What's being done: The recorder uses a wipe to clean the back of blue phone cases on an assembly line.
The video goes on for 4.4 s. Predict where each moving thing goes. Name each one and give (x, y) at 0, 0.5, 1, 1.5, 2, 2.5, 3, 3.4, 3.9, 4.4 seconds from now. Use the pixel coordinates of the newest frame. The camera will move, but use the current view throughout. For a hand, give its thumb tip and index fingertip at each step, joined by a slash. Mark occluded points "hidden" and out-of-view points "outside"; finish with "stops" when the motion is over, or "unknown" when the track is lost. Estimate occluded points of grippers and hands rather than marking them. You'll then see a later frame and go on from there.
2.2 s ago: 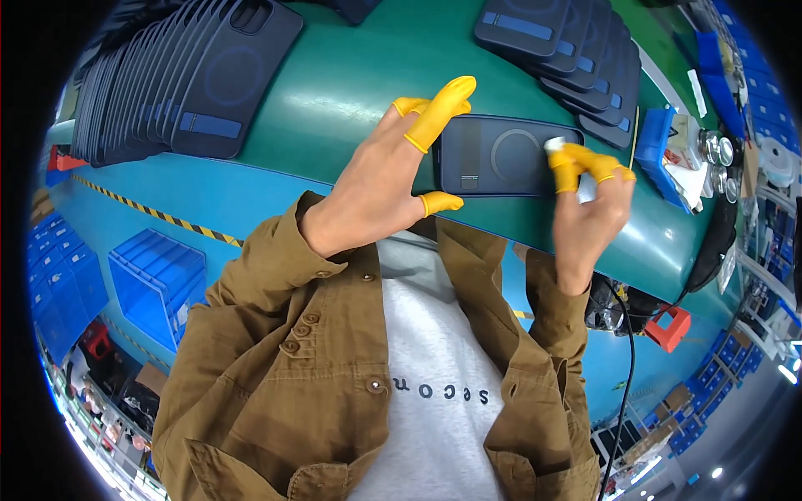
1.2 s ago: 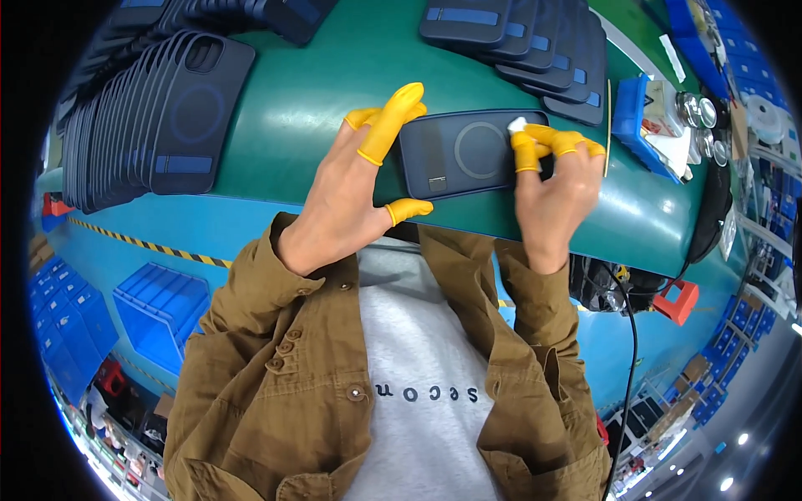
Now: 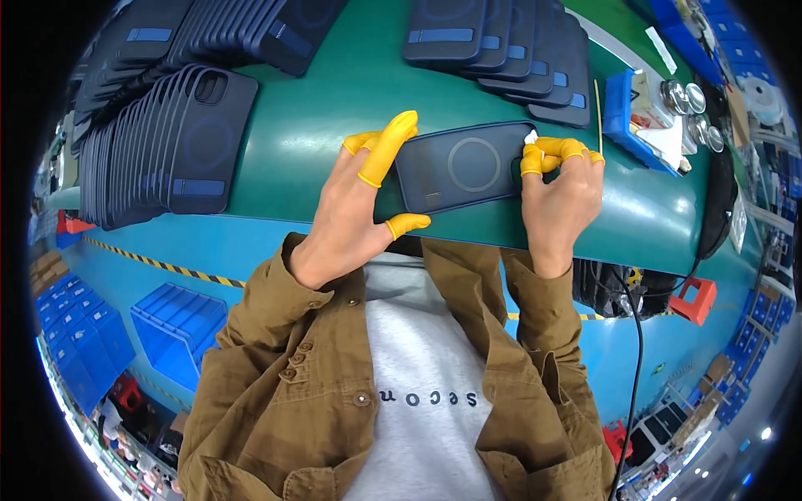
dark blue phone case: (466, 167) (467, 165) (446, 152) (443, 152) (438, 159) (440, 156) (445, 157) (445, 158) (447, 165) (449, 157)
small white wipe: (531, 138) (577, 165) (539, 154) (396, 179) (389, 197) (375, 193) (380, 191) (559, 147) (516, 151) (538, 127)
left hand: (417, 221)/(416, 116) (416, 213)/(433, 133) (408, 208)/(405, 121) (409, 222)/(385, 101) (413, 215)/(375, 98) (407, 218)/(367, 101) (411, 212)/(367, 100) (407, 218)/(376, 101) (418, 228)/(399, 125) (401, 215)/(394, 114)
right hand: (529, 151)/(542, 145) (579, 168)/(585, 162) (539, 164)/(553, 148) (409, 196)/(419, 179) (408, 213)/(411, 197) (403, 203)/(403, 191) (402, 206)/(407, 193) (557, 159)/(567, 149) (521, 161)/(528, 158) (542, 144)/(550, 133)

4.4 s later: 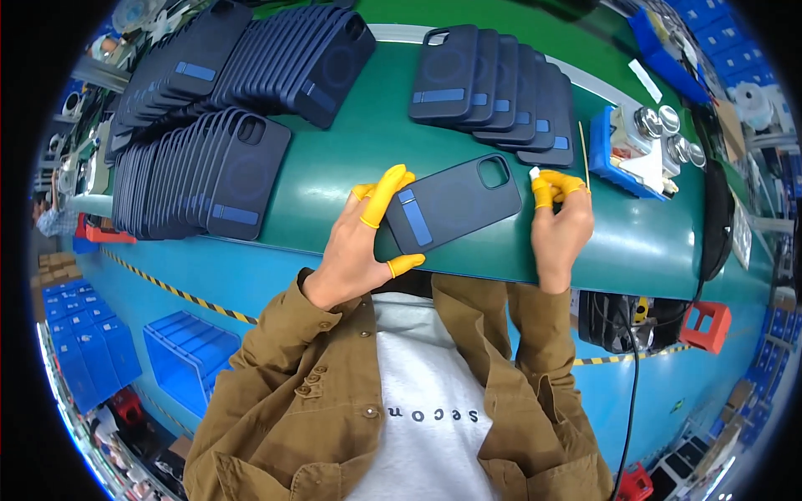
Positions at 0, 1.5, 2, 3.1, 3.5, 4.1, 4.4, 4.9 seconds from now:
dark blue phone case: (454, 203) (256, 183) stops
dark blue phone case: (444, 73) (473, 71) (413, 34) (464, 214) (466, 216) (451, 205) (455, 203) (428, 216)
small white wipe: (535, 174) (553, 184) (558, 178) (656, 116) (654, 119) (508, 193) (421, 219) (448, 186)
left hand: (413, 256)/(407, 165) (505, 108)/(475, 62) (408, 68)/(394, 52) (446, 258)/(450, 180) (447, 259)/(453, 179) (428, 259)/(406, 149) (432, 261)/(413, 159) (432, 258)/(404, 150)
right hand: (540, 189)/(546, 179) (556, 189)/(561, 181) (561, 186)/(564, 176) (659, 119)/(671, 120) (660, 123)/(673, 127) (511, 208)/(518, 194) (434, 235)/(438, 222) (455, 195)/(467, 186)

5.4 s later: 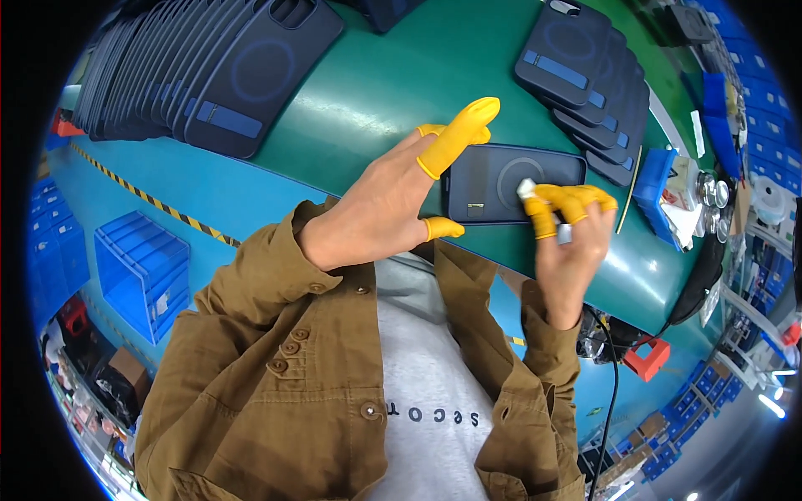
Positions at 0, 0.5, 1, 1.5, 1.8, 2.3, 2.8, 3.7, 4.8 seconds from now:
dark blue phone case: (514, 185) (514, 185) (518, 179) (512, 185) (513, 178) (512, 183) (502, 180) stops
small white wipe: (526, 189) (562, 190) (472, 174) (522, 196) (486, 175) (574, 202) (704, 180) (474, 191) (501, 186)
left hand: (455, 226)/(487, 101) (451, 226)/(488, 103) (448, 226)/(489, 112) (447, 228)/(487, 109) (445, 228)/(483, 114) (443, 223)/(490, 119) (451, 179)/(469, 129) (447, 222)/(475, 106) (439, 220)/(471, 99)
right hand: (533, 201)/(543, 192) (561, 204)/(572, 195) (478, 193)/(495, 184) (524, 210)/(540, 202) (494, 195)/(509, 189) (573, 218)/(585, 217) (707, 188)/(715, 193) (479, 209)/(495, 193) (503, 207)/(518, 194)

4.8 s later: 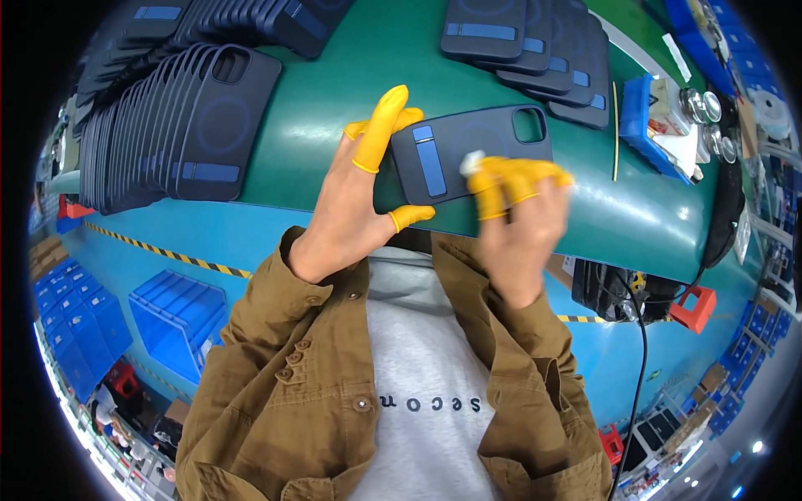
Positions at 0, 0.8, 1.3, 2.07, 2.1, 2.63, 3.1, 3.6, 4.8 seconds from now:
dark blue phone case: (471, 152) (474, 151) (470, 148) (237, 135) stops
dark blue phone case: (484, 15) (484, 15) (484, 15) (484, 15) (484, 15) (484, 15) (484, 15) outside (473, 178)
small white wipe: (472, 163) (508, 156) (530, 138) (550, 137) (548, 134) (552, 142) (635, 134) (686, 91) (509, 145)
left hand: (423, 211)/(405, 89) (432, 208)/(409, 86) (420, 200)/(429, 97) (442, 282)/(450, 204) (520, 334)/(573, 257) (615, 482)/(617, 477) (551, 95)/(533, 11) (430, 12)/outside (434, 230)/(425, 101)
right hand: (481, 183)/(491, 166) (514, 171)/(524, 160) (535, 151)/(544, 142) (553, 148)/(560, 141) (552, 147)/(558, 140) (557, 155)/(565, 146) (633, 151)/(647, 139) (687, 103)/(699, 107) (510, 161)/(523, 155)

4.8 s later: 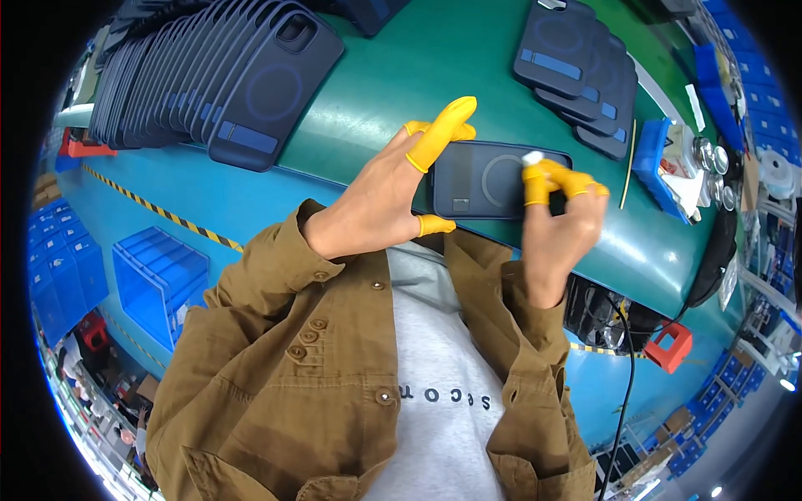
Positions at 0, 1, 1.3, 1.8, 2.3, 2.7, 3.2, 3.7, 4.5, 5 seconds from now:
dark blue phone case: (501, 180) (520, 184) (496, 183) (501, 179) (504, 176) (500, 182) (492, 174) (490, 176) (487, 172) (489, 168)
small white wipe: (533, 159) (466, 200) (444, 214) (583, 183) (462, 170) (558, 172) (587, 191) (441, 185) (525, 142) (454, 187)
left hand: (449, 225)/(471, 101) (447, 216)/(475, 105) (448, 219)/(474, 107) (448, 229)/(472, 106) (445, 227)/(467, 107) (440, 227)/(469, 121) (447, 188)/(463, 122) (428, 219)/(460, 115) (437, 214)/(446, 96) (440, 212)/(430, 83)
right hand: (531, 174)/(544, 171) (458, 160)/(468, 151) (470, 213)/(453, 197) (581, 197)/(592, 189) (469, 191)/(480, 180) (557, 187)/(569, 187) (584, 204)/(596, 193) (445, 205)/(461, 192) (528, 159)/(540, 147) (474, 202)/(476, 187)

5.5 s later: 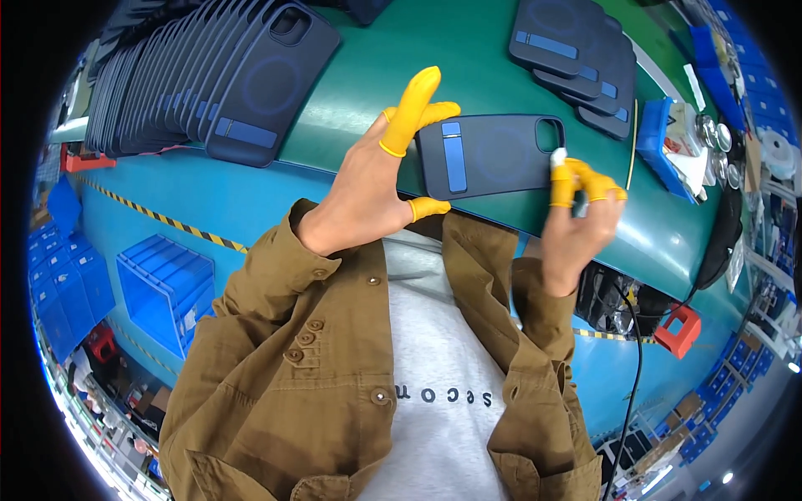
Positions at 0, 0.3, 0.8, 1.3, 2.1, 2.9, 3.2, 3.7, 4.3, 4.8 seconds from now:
dark blue phone case: (491, 155) (498, 153) (497, 151) (496, 153) (281, 91) stops
small white wipe: (559, 158) (484, 160) (450, 152) (464, 163) (580, 147) (583, 155) (584, 158) (584, 160) (591, 165) (580, 150)
left hand: (442, 204)/(438, 75) (440, 202)/(443, 73) (441, 200)/(445, 76) (435, 200)/(445, 77) (316, 150)/(252, 84) outside outside outside (628, 475)/(641, 466) (641, 399)/(651, 389)
right hand: (558, 172)/(572, 165) (483, 178)/(500, 169) (450, 165)/(471, 163) (478, 182)/(495, 171) (582, 159)/(589, 153) (279, 173)/(299, 170) (586, 168)/(590, 165) (584, 170)/(589, 168) (591, 177)/(598, 172) (578, 160)/(585, 153)

